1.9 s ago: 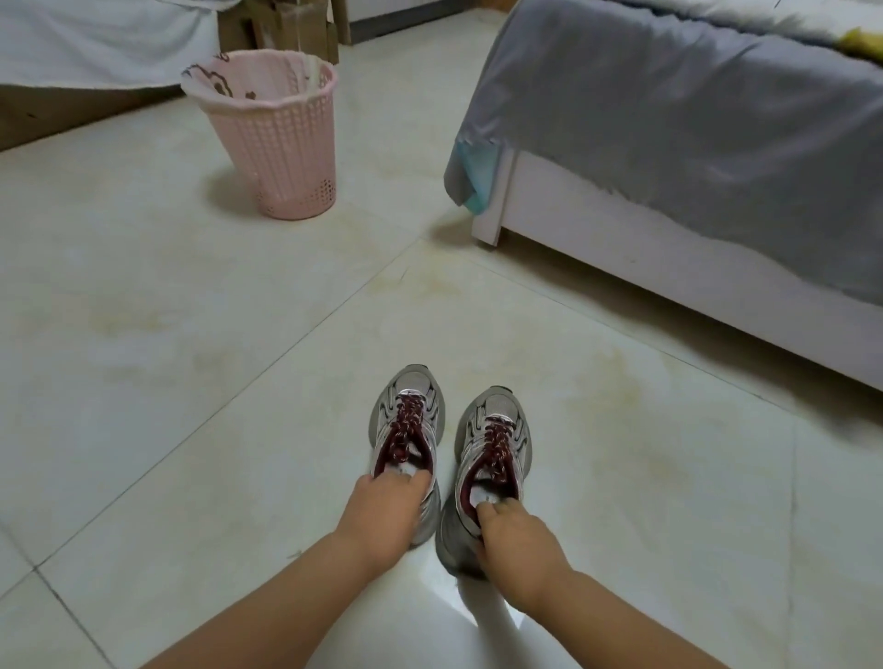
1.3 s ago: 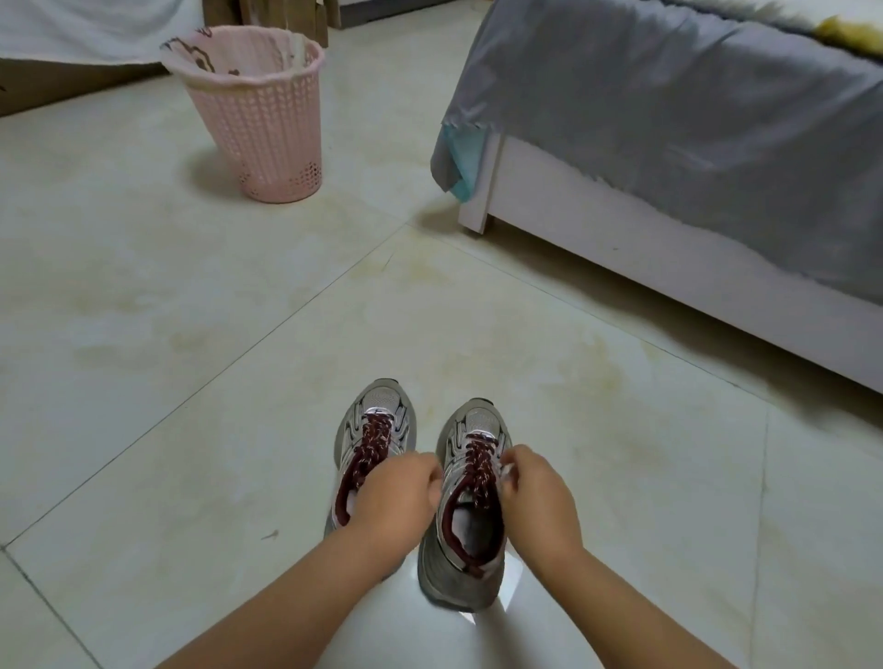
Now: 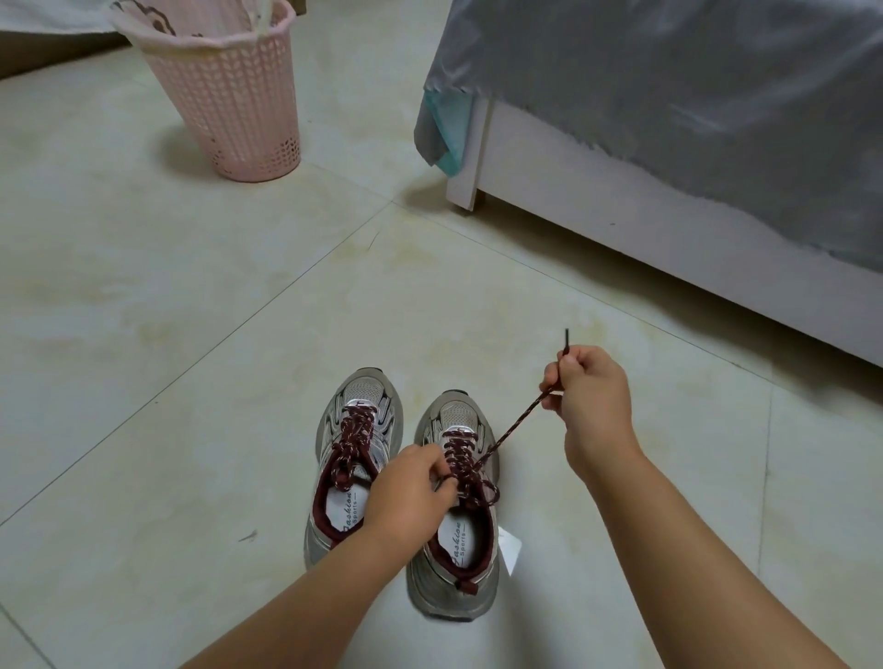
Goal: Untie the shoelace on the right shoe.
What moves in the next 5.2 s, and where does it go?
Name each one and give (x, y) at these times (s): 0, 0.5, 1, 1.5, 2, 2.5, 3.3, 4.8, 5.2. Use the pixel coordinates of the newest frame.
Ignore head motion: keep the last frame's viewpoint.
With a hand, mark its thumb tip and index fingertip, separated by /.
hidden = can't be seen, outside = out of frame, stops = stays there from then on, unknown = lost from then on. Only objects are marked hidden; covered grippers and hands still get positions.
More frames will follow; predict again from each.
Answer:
maroon speckled shoelace: (486, 455) (463, 470) (459, 470) (485, 451) (453, 467) (452, 470) (452, 470) (459, 469) (461, 470)
left hand: (451, 473)/(449, 474) (456, 470)/(459, 460) (454, 476)/(459, 478) (448, 474)/(455, 480) (433, 463)/(444, 474) (433, 464)/(438, 455) (401, 450)/(393, 458) (467, 503)/(448, 468) (452, 505)/(453, 484)
right hand: (566, 363)/(556, 359) (466, 461)/(462, 458) (458, 475)/(460, 473) (570, 359)/(570, 353) (458, 482)/(464, 471) (467, 487)/(467, 479) (484, 486)/(484, 483) (478, 478)/(485, 496) (490, 453)/(496, 474)

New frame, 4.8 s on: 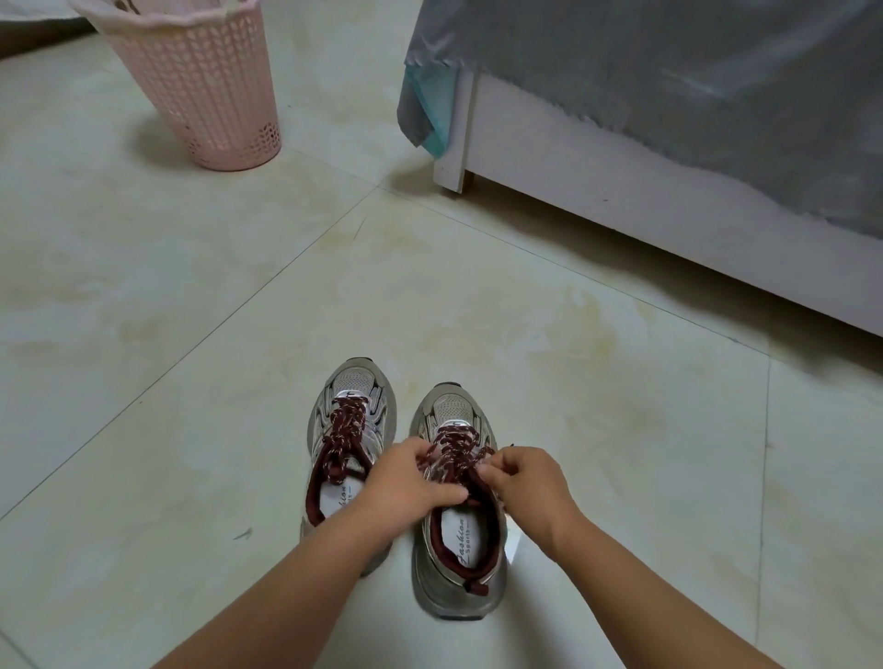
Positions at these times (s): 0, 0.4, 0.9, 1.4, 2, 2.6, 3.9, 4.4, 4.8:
left hand: (466, 491)/(445, 457) (450, 494)/(451, 473) (453, 497)/(453, 475) (455, 497)/(455, 471) (454, 497)/(455, 472) (455, 494)/(453, 472) (464, 484)/(452, 471) (452, 487)/(452, 478) (460, 493)/(451, 479)
right hand: (476, 465)/(484, 484) (488, 439)/(495, 460) (487, 447)/(494, 458) (478, 461)/(497, 475) (511, 440)/(530, 455) (512, 439)/(528, 457) (457, 460)/(448, 456) (503, 440)/(486, 442) (463, 462)/(457, 463)

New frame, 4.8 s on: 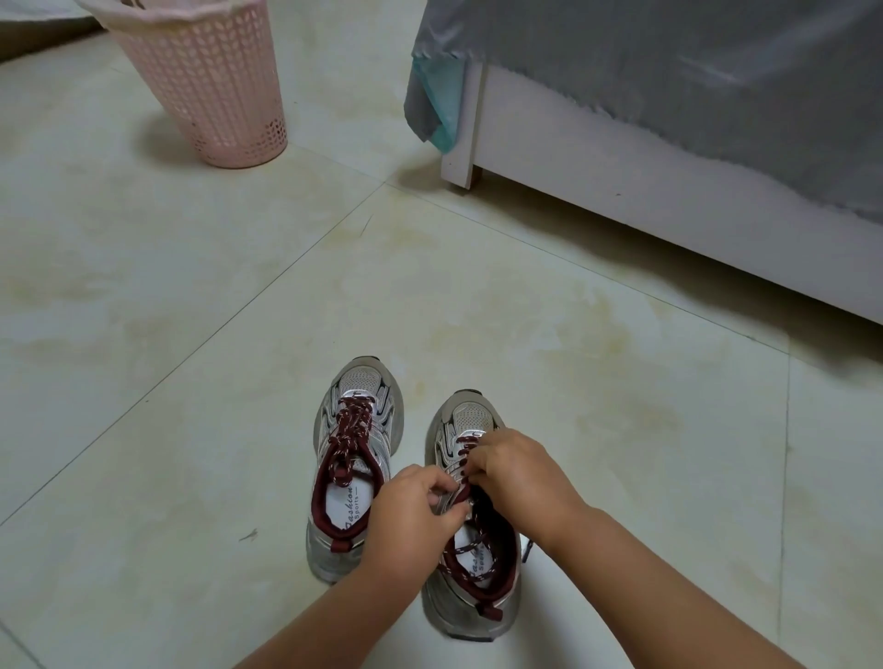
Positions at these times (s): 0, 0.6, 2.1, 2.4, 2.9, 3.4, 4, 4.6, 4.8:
gray sneaker with maroon lining and white tag: (470, 513) (474, 529) (478, 529) (492, 511) (491, 516) (491, 517) (493, 524) stops
maroon speckled shoelace: (470, 462) (481, 477) (483, 477) (503, 460) (512, 456) (494, 466) (511, 464) (488, 457) (485, 457)
left hand: (468, 496)/(459, 481) (461, 515)/(462, 508) (473, 513)/(467, 511) (464, 512)/(464, 508) (470, 492)/(474, 489) (488, 492)/(484, 475) (482, 506)/(480, 487) (491, 514)/(479, 498) (486, 515)/(478, 503)
right hand: (471, 463)/(465, 465) (505, 471)/(497, 476) (485, 459)/(492, 469) (498, 434)/(502, 445) (540, 411)/(535, 431) (481, 462)/(481, 460) (535, 419)/(525, 427) (470, 473)/(481, 473) (487, 451)/(490, 478)

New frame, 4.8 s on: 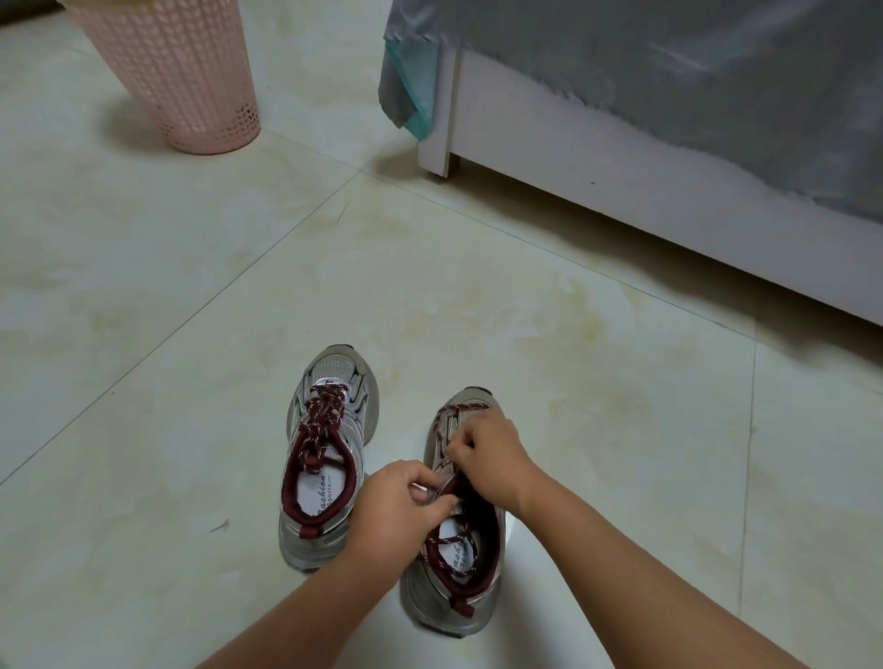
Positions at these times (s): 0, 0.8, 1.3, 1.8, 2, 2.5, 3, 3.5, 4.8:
maroon speckled shoelace: (457, 441) (481, 455) (483, 463) (485, 463) (486, 465) (488, 464) (491, 460) (490, 460) (498, 457)
right hand: (459, 436)/(461, 461) (478, 475)/(486, 496) (480, 474)/(506, 492) (478, 473)/(504, 490) (501, 465)/(515, 477) (504, 466)/(517, 489) (498, 470)/(507, 481) (493, 474)/(509, 487) (522, 475)/(550, 493)

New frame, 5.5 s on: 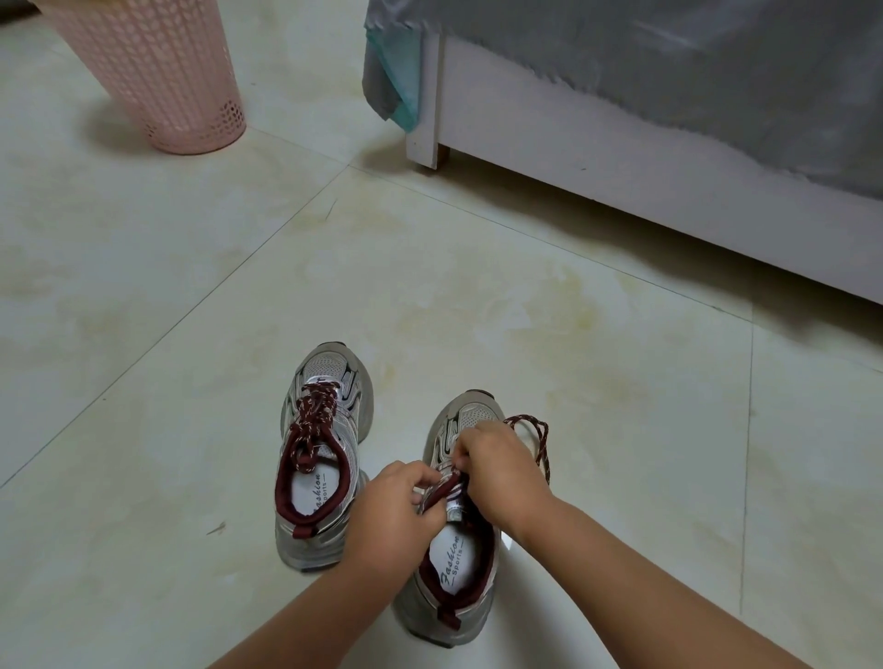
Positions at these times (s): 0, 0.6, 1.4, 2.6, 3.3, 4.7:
maroon speckled shoelace: (490, 448) (469, 458) (479, 456) (473, 465) (482, 461) (500, 473)
left hand: (444, 497)/(446, 478) (444, 493)/(446, 479) (442, 493)/(444, 479) (444, 493)/(447, 478) (446, 491)/(450, 477) (450, 496)/(449, 439)
right hand: (476, 456)/(457, 470) (443, 461)/(444, 463) (489, 421)/(493, 438) (471, 439)/(478, 464) (496, 419)/(493, 433) (530, 462)/(533, 476)

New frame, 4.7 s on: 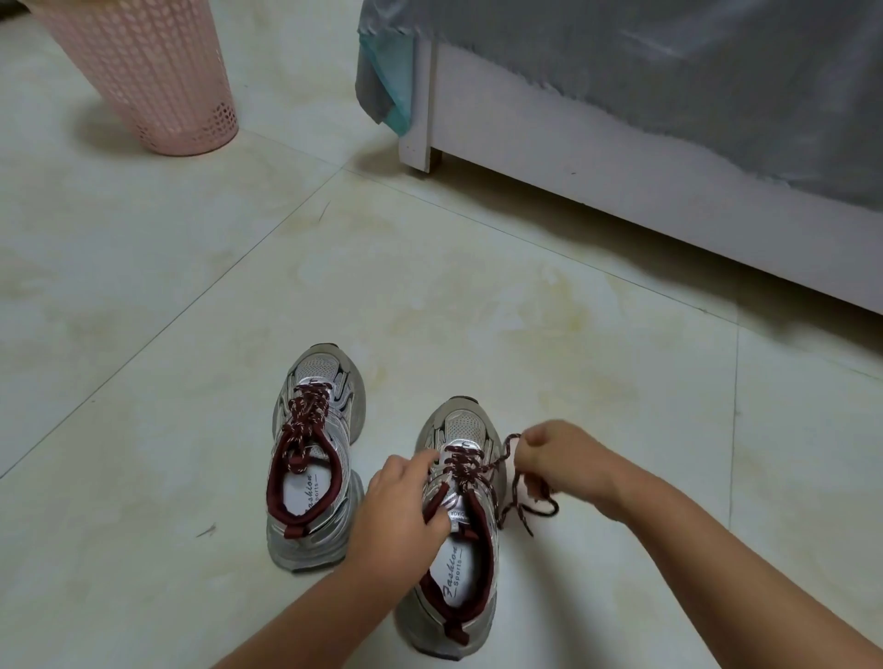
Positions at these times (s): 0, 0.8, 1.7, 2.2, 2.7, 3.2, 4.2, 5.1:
maroon speckled shoelace: (491, 472) (467, 470) (467, 471) (476, 477) (483, 482) (484, 477) (485, 472) (476, 470)
left hand: (442, 496)/(442, 439) (445, 499)/(445, 461) (427, 502)/(440, 472) (425, 503)/(444, 472) (425, 502)/(446, 471) (425, 502)/(441, 473) stops
right hand: (521, 461)/(524, 474) (465, 482)/(475, 493) (483, 466)/(485, 476) (498, 473)/(491, 477) (505, 453)/(508, 465) (506, 453)/(521, 470) (497, 458)/(510, 478) (467, 486)/(502, 498)

